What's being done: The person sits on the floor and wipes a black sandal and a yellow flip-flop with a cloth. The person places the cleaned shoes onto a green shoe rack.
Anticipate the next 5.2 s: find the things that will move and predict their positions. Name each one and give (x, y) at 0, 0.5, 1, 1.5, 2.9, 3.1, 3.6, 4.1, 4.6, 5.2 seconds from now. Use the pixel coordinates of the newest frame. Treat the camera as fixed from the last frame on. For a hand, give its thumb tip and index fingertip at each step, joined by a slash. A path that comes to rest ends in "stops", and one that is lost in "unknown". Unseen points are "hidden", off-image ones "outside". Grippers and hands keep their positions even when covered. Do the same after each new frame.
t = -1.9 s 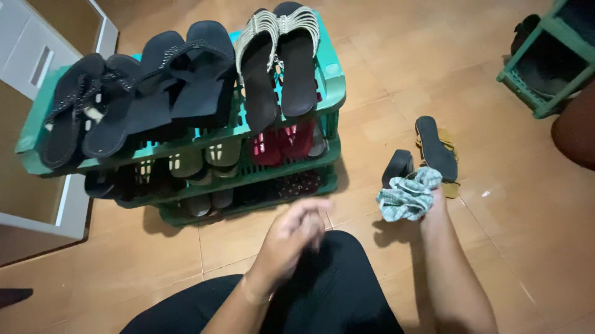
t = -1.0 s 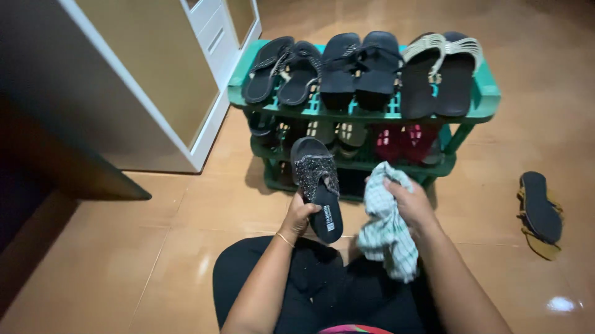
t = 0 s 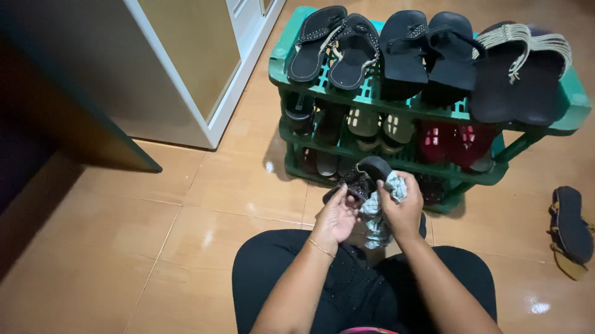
black sandal with sparkly strap: (358, 182) (357, 188) (353, 186) (345, 191) (345, 189) (345, 199) (358, 205) (402, 205) (369, 163) (389, 173)
green and white checked cloth: (381, 209) (383, 216) (391, 211) (353, 180) (428, 166) (398, 189) (416, 203) (443, 171) (411, 225) (409, 238)
left hand: (349, 183)/(348, 195) (353, 184)/(351, 183) (335, 189)/(364, 166) (323, 196)/(369, 178) (366, 197)/(374, 180) (382, 212)/(394, 191) (391, 218)/(402, 195) (397, 207)/(403, 180) (345, 158)/(361, 141) (382, 202)/(387, 192)
right hand: (380, 182)/(392, 173) (388, 184)/(397, 178) (389, 173)/(391, 161) (358, 192)/(349, 178) (441, 182)/(429, 152) (372, 211)/(358, 194) (383, 245)/(374, 215) (457, 200)/(448, 163) (420, 222)/(420, 209) (390, 211)/(400, 189)

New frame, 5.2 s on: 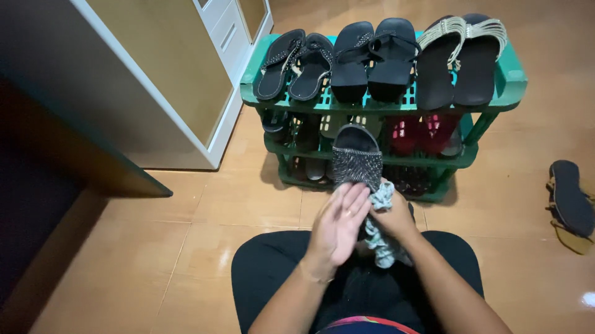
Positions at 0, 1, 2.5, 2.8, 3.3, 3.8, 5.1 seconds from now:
black sandal with sparkly strap: (357, 171) (313, 186) (322, 190) (322, 191) (312, 187) (306, 183) (317, 203)
green and white checked cloth: (382, 227) (329, 216) (326, 217) (326, 221) (317, 213) (302, 163) (374, 168)
left hand: (340, 195)/(347, 186) (310, 191)/(284, 183) (300, 190)/(309, 183) (299, 190)/(310, 187) (303, 195)/(303, 181) (301, 187)/(293, 173) (290, 185)/(321, 180)
right hand: (361, 204)/(371, 183) (338, 224)/(325, 208) (329, 206)/(333, 210) (331, 207)/(320, 205) (317, 196)/(311, 193) (319, 193)/(316, 191) (387, 169)/(380, 149)

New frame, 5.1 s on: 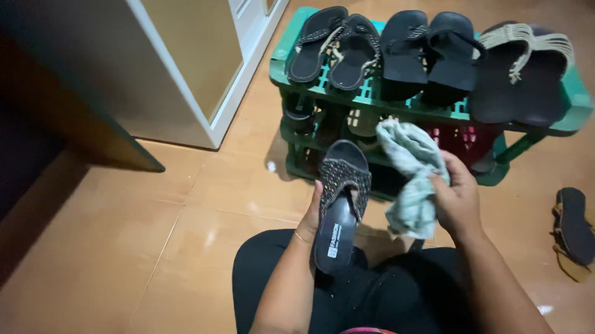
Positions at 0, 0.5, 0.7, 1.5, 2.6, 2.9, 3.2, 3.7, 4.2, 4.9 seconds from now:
black sandal with sparkly strap: (340, 204) (358, 219) (368, 231) (375, 219) (371, 223) (370, 215) (357, 209) (363, 213) (365, 207) (367, 173)
green and white checked cloth: (412, 176) (422, 195) (438, 229) (410, 250) (406, 211) (412, 198) (473, 185) (411, 210) (406, 184) (392, 219)
left hand: (313, 181)/(347, 179) (348, 190)/(375, 197) (367, 207)/(378, 213) (380, 210)/(373, 215) (387, 213)/(387, 227) (386, 209)/(387, 223) (368, 202)/(372, 209) (376, 208)/(379, 209) (368, 192)/(369, 190) (346, 168)/(364, 154)
right hand: (428, 180)/(424, 157) (432, 181)/(419, 177) (403, 198)/(395, 183) (405, 214)/(413, 206) (406, 245)/(399, 235) (406, 234)/(399, 220) (475, 208)/(460, 194) (414, 238)/(396, 227) (416, 212)/(403, 205) (397, 229)/(394, 209)

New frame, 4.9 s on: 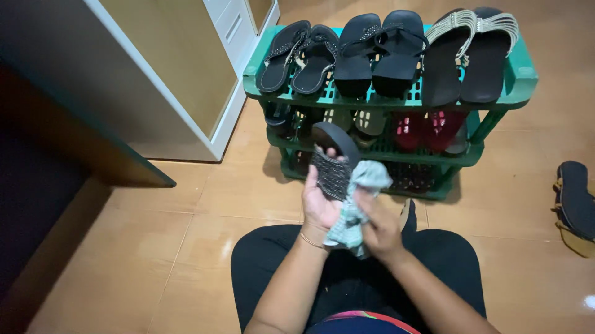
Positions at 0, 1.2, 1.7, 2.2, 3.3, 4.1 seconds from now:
black sandal with sparkly strap: (333, 167) (345, 190) (335, 162) (313, 163) (301, 181) (355, 214)
green and white checked cloth: (357, 206) (401, 178) (328, 181) (318, 184) (342, 216) (356, 162)
left hand: (313, 165)/(328, 150) (341, 210)/(344, 188) (324, 189)/(333, 180) (318, 185)/(313, 174) (303, 179)/(306, 178) (350, 218)/(352, 193)
right hand: (364, 215)/(356, 196) (405, 157)/(410, 143) (337, 201)/(317, 182) (330, 197)/(317, 175) (342, 220)/(342, 206) (366, 168)/(344, 159)

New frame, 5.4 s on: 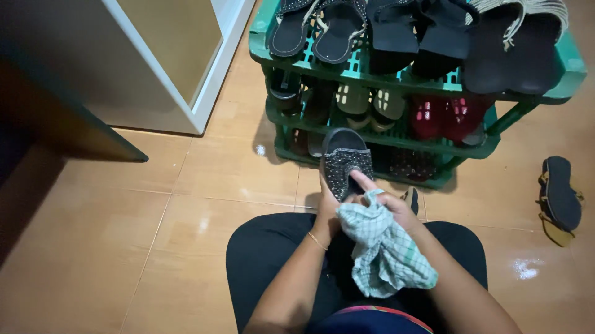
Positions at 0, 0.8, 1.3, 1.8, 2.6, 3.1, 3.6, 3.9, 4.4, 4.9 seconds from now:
black sandal with sparkly strap: (345, 172) (338, 168) (334, 164) (333, 162) (332, 166) (298, 158) (354, 151) (343, 154) (347, 167) (356, 201)
green and white checked cloth: (383, 246) (358, 227) (350, 226) (340, 208) (337, 211) (363, 224) (358, 235) (378, 207) (358, 201) (408, 173)
left hand: (352, 182)/(322, 161) (346, 188)/(316, 166) (346, 194)/(321, 163) (335, 181)/(324, 164) (323, 178)/(315, 174) (283, 164)/(293, 157) (332, 176)/(335, 175) (374, 175)/(353, 167) (322, 170)/(339, 161) (336, 194)/(349, 195)
right hand: (378, 205)/(356, 172) (349, 192)/(351, 193) (338, 199)/(337, 184) (323, 180)/(322, 162) (314, 194)/(337, 198) (368, 203)/(363, 194) (361, 201)/(379, 181) (361, 209)/(385, 181) (361, 214)/(352, 191) (402, 129)/(398, 114)

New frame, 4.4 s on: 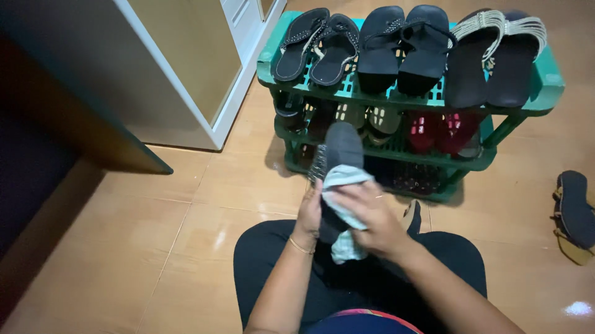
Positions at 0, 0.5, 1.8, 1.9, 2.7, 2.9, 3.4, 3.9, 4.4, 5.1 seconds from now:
black sandal with sparkly strap: (339, 174) (350, 207) (325, 176) (328, 175) (355, 186) (362, 185) (361, 189) (347, 199) (334, 189) (324, 211)
green and white checked cloth: (346, 204) (393, 180) (353, 210) (347, 215) (400, 168) (404, 194) (389, 155) (416, 170) (394, 188) (393, 194)
left hand: (316, 177)/(332, 170) (331, 200)/(344, 202) (306, 169)/(323, 163) (312, 170)/(330, 165) (339, 196)/(345, 195) (358, 209)/(359, 206) (346, 189)/(351, 187) (336, 185)/(362, 174) (328, 182)/(343, 166) (386, 236)/(379, 237)
right hand: (350, 216)/(340, 194) (387, 140)/(382, 127) (348, 238)/(340, 234) (349, 241)/(342, 238) (405, 141)/(395, 131) (384, 160)/(387, 138) (387, 175)/(391, 153) (414, 165)/(420, 150) (411, 196)/(391, 175) (354, 243)/(345, 220)

